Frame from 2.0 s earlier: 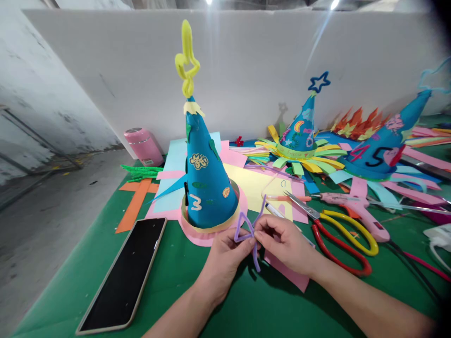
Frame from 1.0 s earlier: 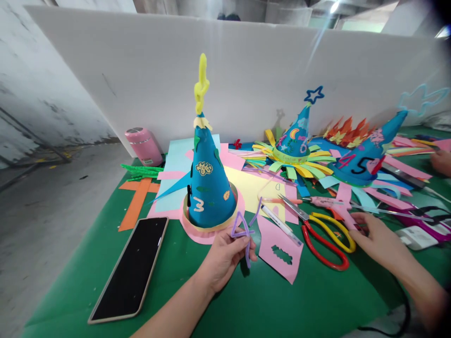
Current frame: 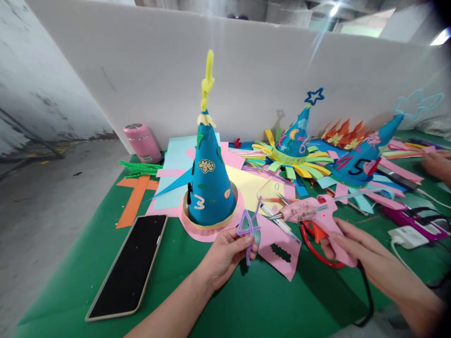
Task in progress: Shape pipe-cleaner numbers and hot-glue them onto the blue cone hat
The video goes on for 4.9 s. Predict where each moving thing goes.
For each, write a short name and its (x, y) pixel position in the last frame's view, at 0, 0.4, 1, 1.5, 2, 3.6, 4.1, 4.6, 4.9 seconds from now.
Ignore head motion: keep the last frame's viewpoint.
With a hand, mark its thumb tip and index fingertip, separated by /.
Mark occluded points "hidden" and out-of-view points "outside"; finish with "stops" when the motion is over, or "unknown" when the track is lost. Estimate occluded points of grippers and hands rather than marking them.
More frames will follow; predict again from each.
pink hot glue gun: (317, 216) (319, 232) (311, 235) (309, 234) (306, 237) (307, 238) (316, 238) (348, 204) (328, 207)
left hand: (253, 237)/(254, 244) (254, 236)/(253, 245) (253, 238)/(251, 245) (243, 226)/(249, 242) (245, 226)/(248, 243) (245, 227)/(248, 244) (244, 227)/(247, 244) (247, 229)/(249, 245) (248, 230)/(250, 247)
right hand: (332, 233)/(327, 241) (325, 255)/(330, 276) (317, 260)/(318, 270) (316, 257)/(309, 257) (314, 262)/(319, 280) (315, 264)/(317, 271) (322, 267)/(316, 259) (345, 217)/(343, 213) (334, 213)/(340, 207)

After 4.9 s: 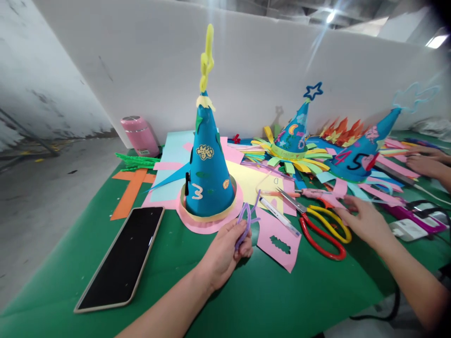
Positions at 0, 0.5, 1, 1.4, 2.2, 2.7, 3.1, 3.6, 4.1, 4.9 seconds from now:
purple pipe-cleaner number 4: (245, 223) (245, 222) (248, 227) (253, 227) (254, 228) (254, 228) (252, 225) (250, 225) (250, 225) (245, 220)
left hand: (246, 220)/(248, 236) (248, 220)/(249, 235) (250, 223)/(251, 235) (253, 224)/(250, 238) (253, 224)/(250, 240) (252, 224)/(252, 239) (260, 233)/(257, 230) (257, 229)/(254, 230) (257, 230)/(256, 228) (252, 222)/(250, 221)
right hand: (333, 206)/(339, 200) (250, 214)/(249, 218) (250, 211)/(254, 219) (251, 211)/(261, 220) (253, 211)/(258, 220) (254, 212)/(255, 221) (253, 209)/(255, 218) (252, 209)/(252, 217) (252, 210)/(252, 218) (252, 211)/(249, 220)

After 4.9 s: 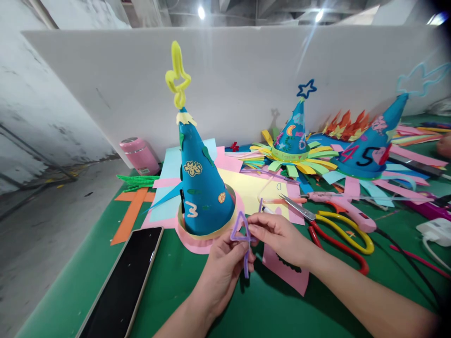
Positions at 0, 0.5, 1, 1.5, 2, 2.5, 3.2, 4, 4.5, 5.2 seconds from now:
left hand: (252, 240)/(251, 238) (255, 245)/(252, 243) (255, 246)/(253, 244) (256, 246)/(255, 247) (258, 248)/(254, 248) (257, 247)/(256, 246) (258, 247)/(257, 247) (250, 240)/(255, 247) (245, 235)/(251, 247) (244, 237)/(246, 241)
right hand: (250, 228)/(248, 239) (252, 233)/(247, 237) (253, 236)/(250, 240) (251, 236)/(249, 240) (250, 237)/(247, 241) (250, 235)/(249, 238) (249, 235)/(250, 239) (250, 234)/(248, 237) (264, 215)/(259, 214) (254, 252)/(261, 262)

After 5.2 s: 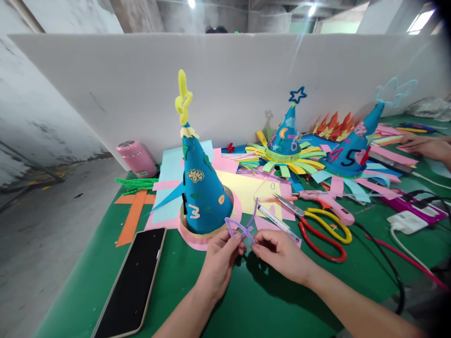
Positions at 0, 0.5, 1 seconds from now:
right hand: (252, 246)/(258, 255) (305, 226)/(301, 222) (325, 226)/(320, 217)

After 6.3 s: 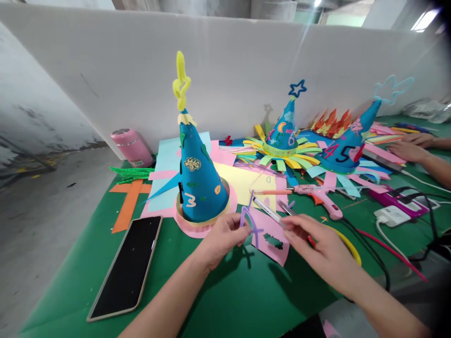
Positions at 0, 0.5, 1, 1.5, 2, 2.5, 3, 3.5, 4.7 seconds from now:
purple pipe-cleaner number 4: (250, 225) (241, 218) (239, 223) (237, 225) (235, 225) (246, 215) (237, 228) (237, 233) (238, 235)
left hand: (255, 230)/(251, 237) (235, 220)/(240, 227) (247, 233)/(248, 234) (245, 233)/(245, 234) (244, 233)/(243, 235) (237, 226)/(237, 226) (229, 231)/(235, 226) (229, 233)/(237, 232) (232, 234)/(239, 237)
right hand: (291, 232)/(284, 223) (240, 212)/(246, 218) (241, 218)/(247, 224) (239, 222)/(243, 226) (239, 222)/(240, 226) (248, 206)/(252, 213) (240, 231)/(242, 237) (238, 234)/(244, 243) (239, 235)/(243, 243)

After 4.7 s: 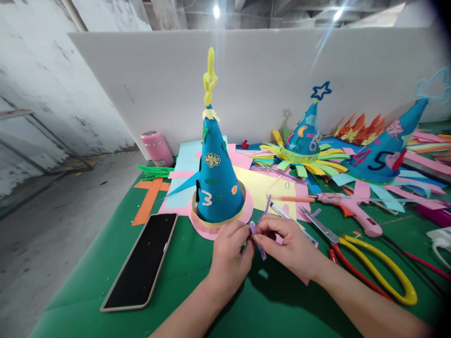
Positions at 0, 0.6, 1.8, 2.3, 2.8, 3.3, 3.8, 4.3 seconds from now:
pink hot glue gun: (350, 207) (350, 207) (363, 191) (319, 230) (308, 234) (314, 237) (313, 236) (320, 239)
left hand: (249, 236)/(257, 241) (257, 228)/(257, 242) (262, 233)/(261, 246) (259, 234)/(259, 244) (262, 237)/(257, 251) (260, 234)/(259, 248) (260, 237)/(259, 248) (257, 233)/(258, 245)
right hand: (257, 237)/(262, 247) (307, 192)/(300, 191) (367, 206)/(363, 201) (336, 259)/(324, 256) (325, 268)/(307, 250) (333, 269)/(311, 248) (330, 269)/(309, 249) (338, 270)/(317, 251)

